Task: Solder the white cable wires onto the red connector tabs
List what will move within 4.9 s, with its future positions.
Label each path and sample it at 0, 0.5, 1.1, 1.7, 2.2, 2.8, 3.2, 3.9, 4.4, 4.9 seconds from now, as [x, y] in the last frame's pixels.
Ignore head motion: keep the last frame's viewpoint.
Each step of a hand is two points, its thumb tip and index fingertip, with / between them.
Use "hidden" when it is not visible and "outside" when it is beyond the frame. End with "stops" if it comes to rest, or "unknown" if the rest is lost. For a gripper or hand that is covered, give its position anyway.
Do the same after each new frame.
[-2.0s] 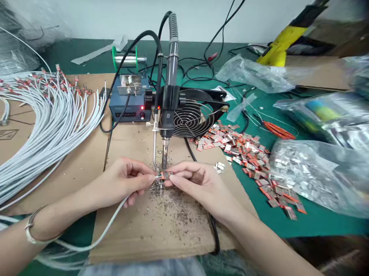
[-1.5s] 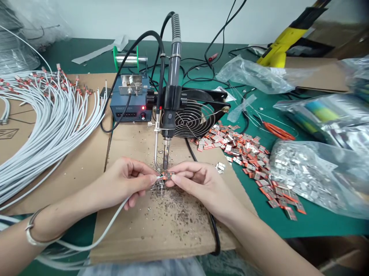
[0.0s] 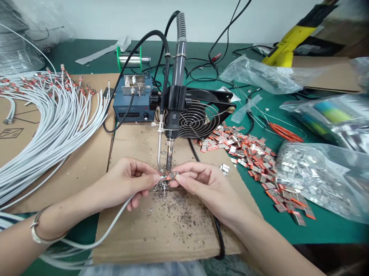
white cable: [120, 212] [121, 211] [120, 212] [120, 213] [117, 218] [117, 220] [118, 219] outside [102, 236] [106, 224]
red metal connector: [171, 176] [172, 176] [170, 176] [171, 177] [170, 179] [171, 181] [171, 180] [190, 234] [171, 185] [170, 178]
left hand: [161, 178]/[160, 187] [162, 178]/[159, 189] [162, 178]/[159, 186] [161, 177]/[159, 186] [163, 175]/[159, 184] [166, 175]/[162, 186] [163, 176]/[160, 185] [184, 247]/[172, 248] [165, 187]/[165, 193] [163, 178]/[161, 188]
right hand: [173, 178]/[170, 174] [172, 177]/[169, 173] [171, 177]/[168, 173] [170, 179]/[167, 176] [169, 182]/[167, 180] [173, 184]/[170, 181] [171, 184]/[167, 181] [189, 237]/[183, 230] [170, 188]/[169, 183] [169, 179]/[167, 176]

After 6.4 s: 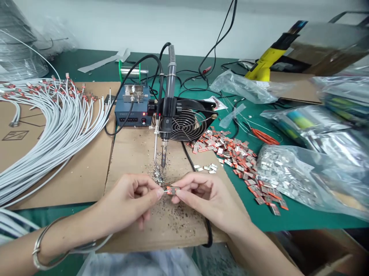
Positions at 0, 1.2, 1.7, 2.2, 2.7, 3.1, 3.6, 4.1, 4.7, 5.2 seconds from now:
white cable: hidden hidden [2, 120] [156, 231] [154, 263] [142, 260] [143, 251] [143, 255] [130, 245] [136, 244]
left hand: [166, 191]/[163, 202] [66, 179]/[66, 168] [1, 132]/[29, 132] [160, 241]/[161, 243] [152, 273]/outside [137, 261]/outside [139, 257]/outside [137, 263]/[144, 259] [125, 249]/[137, 261] [121, 255]/[138, 252]

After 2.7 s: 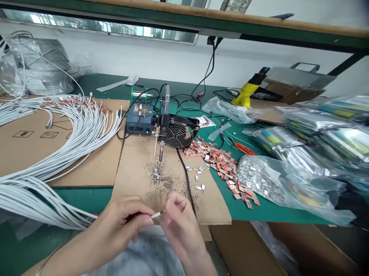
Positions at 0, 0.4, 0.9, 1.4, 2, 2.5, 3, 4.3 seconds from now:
white cable: [155, 215] [146, 215] [147, 208] [147, 210] [139, 205] [143, 204] [141, 201] [138, 215]
left hand: [153, 216]/[155, 228] [143, 212]/[144, 230] [145, 212]/[139, 234] [144, 212]/[148, 217] [136, 206]/[143, 217] [132, 210]/[145, 207] [137, 206]/[147, 208] [136, 212]/[140, 230]
right hand: [170, 202]/[172, 214] [148, 214]/[148, 217] [147, 206]/[151, 215] [149, 206]/[156, 218] [142, 203]/[140, 208] [143, 201]/[150, 213] [146, 209]/[140, 209] [138, 213]/[139, 218]

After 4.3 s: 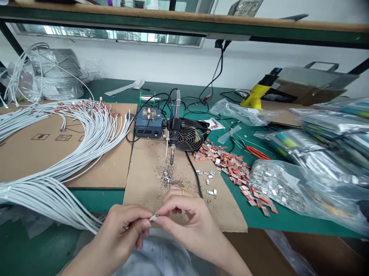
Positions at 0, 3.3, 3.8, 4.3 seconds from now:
white cable: [152, 219] hidden hidden [152, 187]
right hand: [152, 216]/[154, 222] [224, 172]/[223, 167] [230, 175]/[229, 174] [229, 168]/[229, 172]

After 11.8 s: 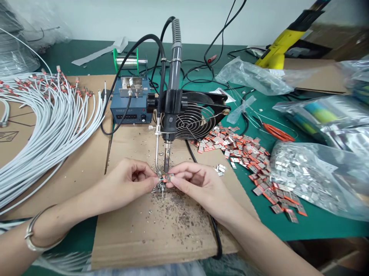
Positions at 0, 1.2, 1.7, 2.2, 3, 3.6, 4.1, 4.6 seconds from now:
white cable: [157, 179] [158, 180] [157, 180] [157, 180] [157, 180] [158, 180] [157, 181] [161, 188]
red metal connector: [168, 178] [169, 179] [168, 180] [169, 180] [170, 180] [170, 180] [169, 180] [172, 190]
left hand: [162, 180]/[156, 187] [161, 180]/[156, 190] [159, 182]/[157, 191] [158, 182]/[160, 191] [160, 181]/[161, 191] [159, 182]/[160, 191] [159, 181]/[158, 192] [164, 189]/[162, 202]
right hand: [167, 178]/[167, 174] [171, 181]/[170, 177] [169, 181]/[168, 178] [168, 182]/[168, 177] [170, 183]/[170, 180] [170, 183]/[169, 180] [169, 183]/[171, 180] [172, 193]/[172, 191]

